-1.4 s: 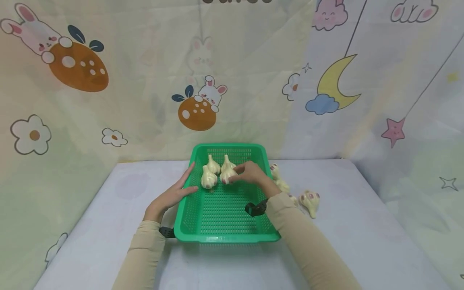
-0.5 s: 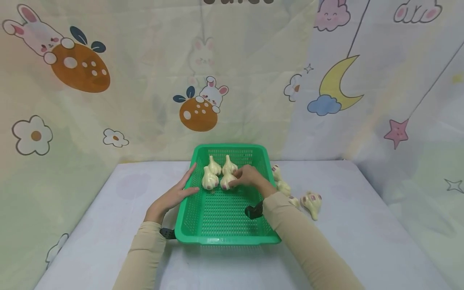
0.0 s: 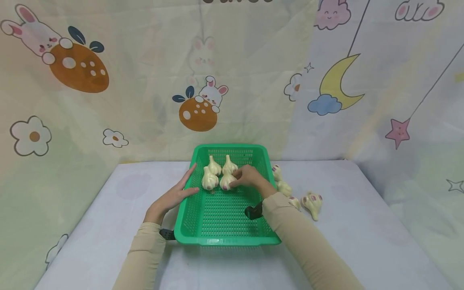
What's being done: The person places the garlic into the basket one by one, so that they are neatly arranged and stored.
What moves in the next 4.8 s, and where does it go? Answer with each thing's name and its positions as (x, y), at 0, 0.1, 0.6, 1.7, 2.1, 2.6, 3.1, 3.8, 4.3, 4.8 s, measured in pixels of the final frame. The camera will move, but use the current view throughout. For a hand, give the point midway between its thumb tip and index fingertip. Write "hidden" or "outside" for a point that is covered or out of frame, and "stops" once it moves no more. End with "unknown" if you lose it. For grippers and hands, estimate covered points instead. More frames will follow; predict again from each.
right hand: (237, 183) (237, 183) (237, 183) (237, 182) (231, 175) (250, 160) (295, 175) (308, 196) (310, 203) (312, 199)

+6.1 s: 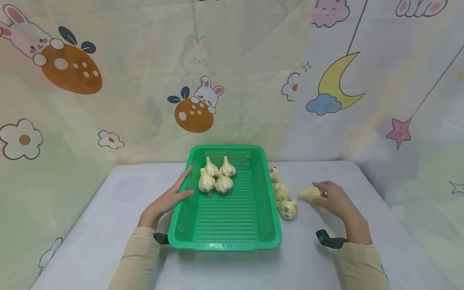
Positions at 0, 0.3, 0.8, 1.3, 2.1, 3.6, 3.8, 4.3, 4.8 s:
white garlic bulb: (312, 194) (314, 193) (313, 191) (311, 189) (309, 185) (301, 174) (299, 174) (292, 175) (286, 175)
right hand: (316, 194) (319, 194) (318, 192) (316, 191) (316, 186) (307, 177) (305, 176) (298, 176) (293, 177)

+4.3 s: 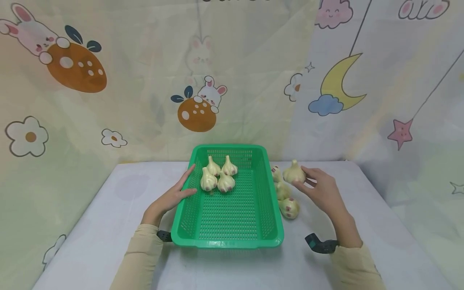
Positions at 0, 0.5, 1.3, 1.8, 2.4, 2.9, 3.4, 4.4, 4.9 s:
white garlic bulb: (294, 174) (289, 175) (279, 178) (270, 174) (240, 167) (219, 173) (210, 191) (210, 204) (211, 199)
right hand: (300, 176) (295, 177) (286, 181) (275, 176) (243, 168) (222, 173) (213, 190) (214, 206) (214, 203)

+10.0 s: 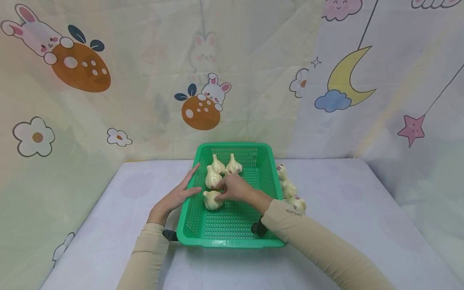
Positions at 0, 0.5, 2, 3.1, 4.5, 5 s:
right hand: (217, 199) (218, 201) (260, 171) (294, 200) (303, 208) (306, 209)

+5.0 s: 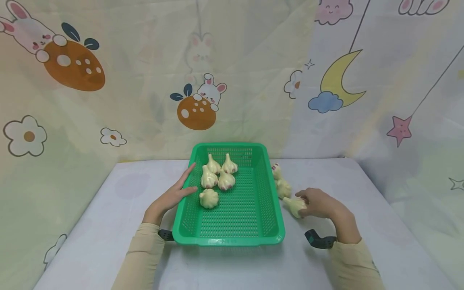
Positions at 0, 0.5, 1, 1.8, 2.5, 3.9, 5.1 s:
white garlic bulb: (297, 207) (300, 206) (300, 202) (297, 194) (294, 187) (254, 181) (230, 195)
right hand: (300, 207) (303, 208) (302, 205) (300, 196) (297, 188) (258, 182) (234, 195)

